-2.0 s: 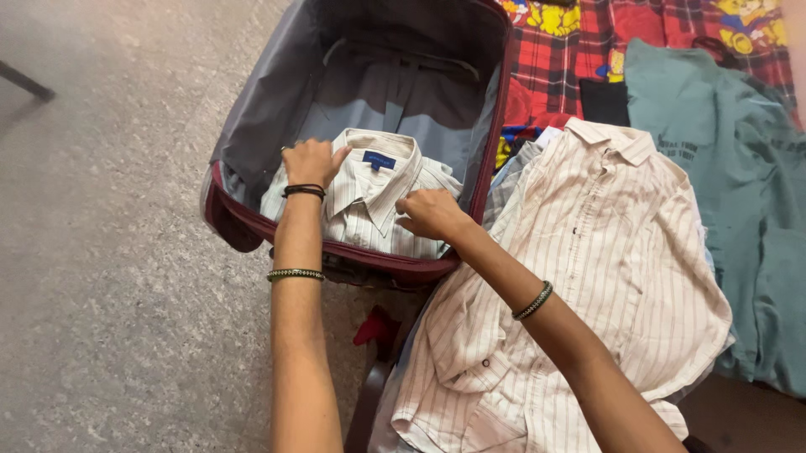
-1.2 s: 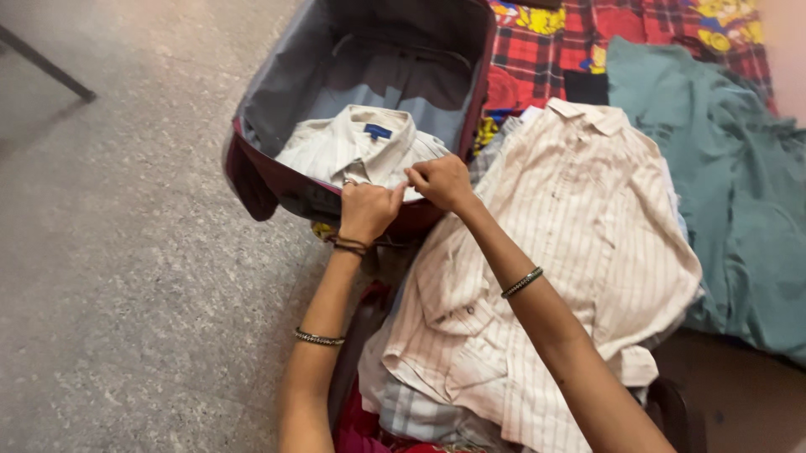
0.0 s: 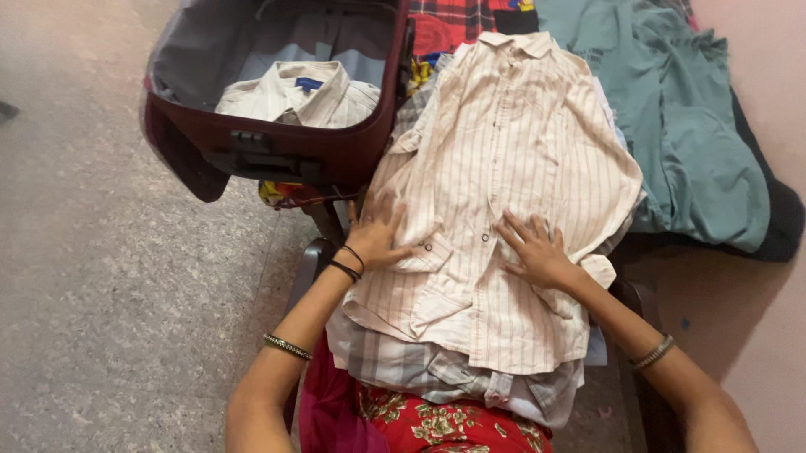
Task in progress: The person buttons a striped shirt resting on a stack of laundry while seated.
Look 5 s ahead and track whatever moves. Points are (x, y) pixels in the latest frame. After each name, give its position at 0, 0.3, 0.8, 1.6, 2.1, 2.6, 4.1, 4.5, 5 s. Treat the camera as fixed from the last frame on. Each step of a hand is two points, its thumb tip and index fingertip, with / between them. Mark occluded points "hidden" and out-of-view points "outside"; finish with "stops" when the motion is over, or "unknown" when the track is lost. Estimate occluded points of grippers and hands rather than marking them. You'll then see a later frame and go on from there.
cream striped long-sleeved shirt: (494, 195) (494, 195) (493, 184) (486, 212) (471, 232) (461, 248) (467, 239) (473, 226) (482, 212)
left hand: (412, 255)/(405, 201) (416, 271)/(414, 222) (447, 263)/(453, 258) (458, 269)/(433, 254) (458, 310)/(453, 280) (467, 337)/(451, 279) (458, 349)/(464, 338) (452, 345)/(464, 331) (449, 342)/(455, 329)
right hand: (500, 269)/(494, 224) (515, 293)/(511, 252) (493, 279)/(495, 242) (512, 282)/(508, 250) (509, 315)/(506, 281) (506, 339)/(506, 283) (508, 358)/(503, 351) (503, 368)/(499, 349) (492, 366)/(491, 347)

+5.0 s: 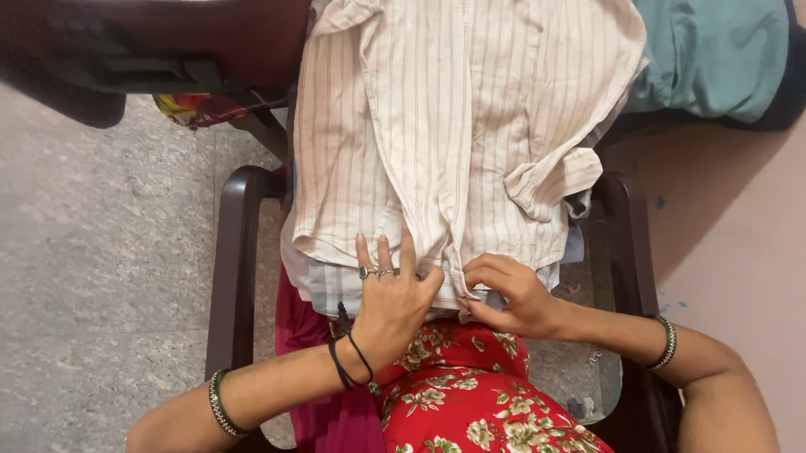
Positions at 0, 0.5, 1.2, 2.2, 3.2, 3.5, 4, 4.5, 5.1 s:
cream striped long-sleeved shirt: (451, 120) (449, 114) (452, 109) (455, 106) stops
left hand: (420, 283)/(425, 267) (430, 300)/(436, 284) (448, 291)/(440, 282) (448, 284)/(434, 265) (435, 273)/(414, 261) (432, 274)/(416, 261) (430, 276)/(421, 268) (454, 292)/(444, 266) (445, 287)/(447, 269)
right hand: (470, 303)/(468, 284) (466, 306)/(463, 288) (461, 294)/(456, 278) (454, 290)/(457, 280) (451, 289)/(449, 269) (450, 290)/(449, 271) (457, 292)/(451, 275) (465, 286)/(462, 272) (464, 285)/(459, 273)

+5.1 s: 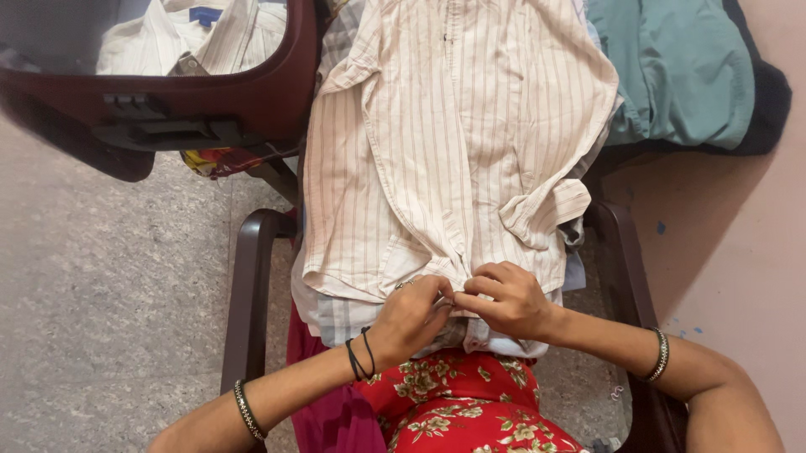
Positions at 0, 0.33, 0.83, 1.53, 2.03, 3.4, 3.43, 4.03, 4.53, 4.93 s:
left hand: (446, 309)/(446, 291) (448, 301)/(444, 286) (444, 302)/(440, 291) (444, 296)/(432, 288) (453, 300)/(441, 287) (444, 317)/(455, 279) (444, 318)/(454, 279) (431, 328)/(463, 278) (437, 301)/(452, 275) (440, 301)/(456, 281)
right hand: (464, 306)/(458, 294) (467, 302)/(459, 290) (458, 307)/(461, 292) (461, 304)/(465, 287) (466, 310)/(464, 297) (467, 314)/(468, 286) (467, 316)/(468, 286) (476, 292)/(480, 283) (473, 301)/(468, 287) (470, 310)/(467, 289)

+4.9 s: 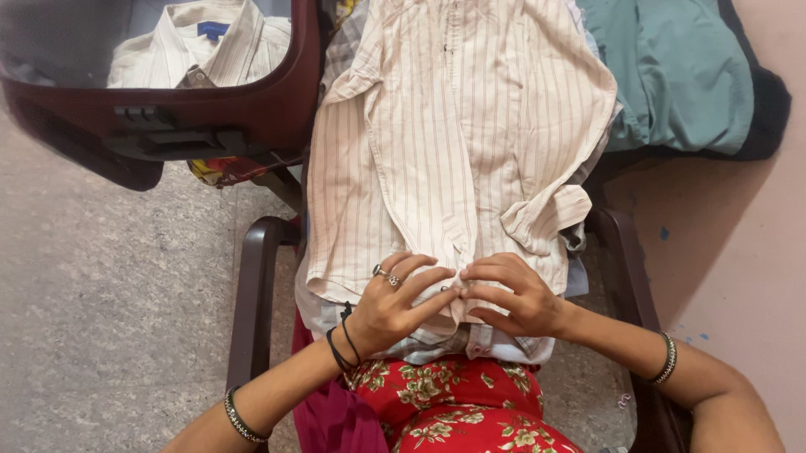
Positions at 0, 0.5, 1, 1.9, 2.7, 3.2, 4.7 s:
left hand: (439, 304)/(455, 284) (437, 298)/(436, 276) (397, 245)/(397, 228) (317, 211)/(307, 199) (464, 292)/(458, 246) (417, 243)/(430, 232) (446, 269)/(441, 271)
right hand: (471, 313)/(467, 292) (469, 292)/(462, 266) (469, 289)/(461, 254) (513, 244)/(504, 234) (487, 266)/(488, 251) (466, 274)/(467, 244) (484, 271)/(468, 279)

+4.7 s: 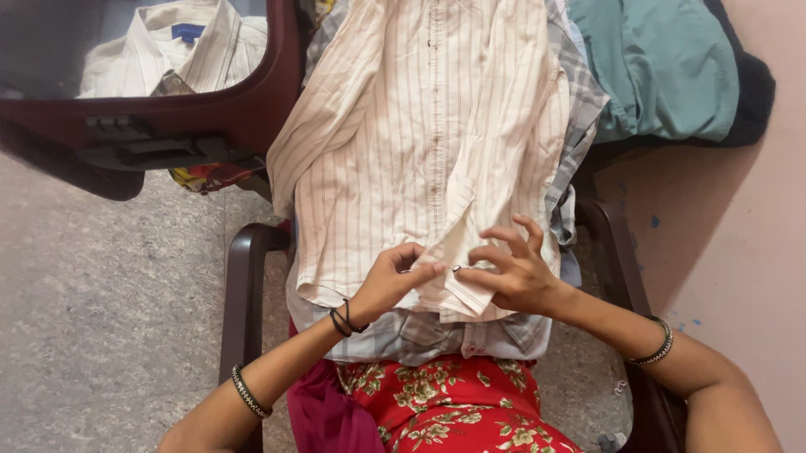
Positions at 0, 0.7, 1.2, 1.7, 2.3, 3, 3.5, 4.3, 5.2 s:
left hand: (439, 267)/(435, 269) (441, 276)/(436, 267) (448, 283)/(452, 269) (448, 289)/(450, 275) (452, 297)/(452, 284) (440, 297)/(446, 278) (437, 282)/(444, 263) (443, 293)/(447, 280) (434, 291)/(443, 275)
right hand: (478, 268)/(462, 277) (473, 285)/(476, 275) (469, 302)/(479, 294) (472, 298)/(479, 288) (471, 293)/(468, 285) (463, 294)/(454, 269) (477, 287)/(458, 267) (459, 295)/(462, 272) (463, 299)/(462, 282)

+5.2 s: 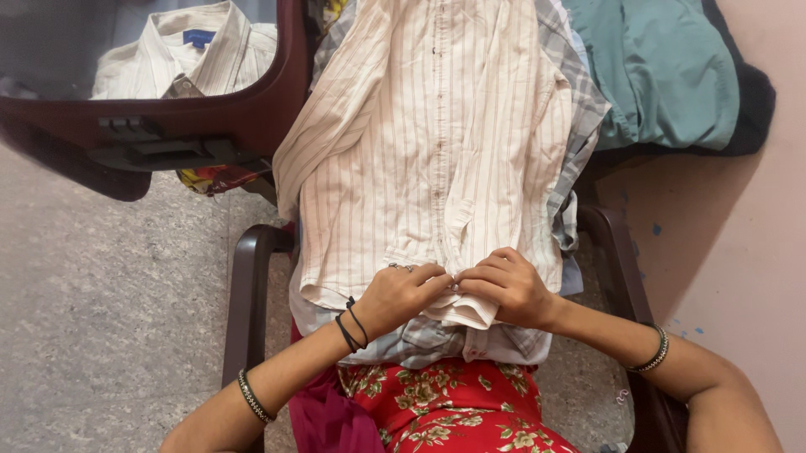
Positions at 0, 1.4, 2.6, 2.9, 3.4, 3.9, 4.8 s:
left hand: (437, 294)/(447, 278) (445, 300)/(448, 279) (349, 259)/(312, 208) (328, 236)/(293, 204) (337, 230)/(321, 225) (349, 206)/(326, 205) (291, 217)/(275, 204)
right hand: (466, 303)/(465, 286) (469, 302)/(466, 286) (501, 309)/(482, 262) (507, 252)/(523, 220) (503, 251)/(507, 209) (520, 245)/(530, 204) (623, 200)/(616, 181)

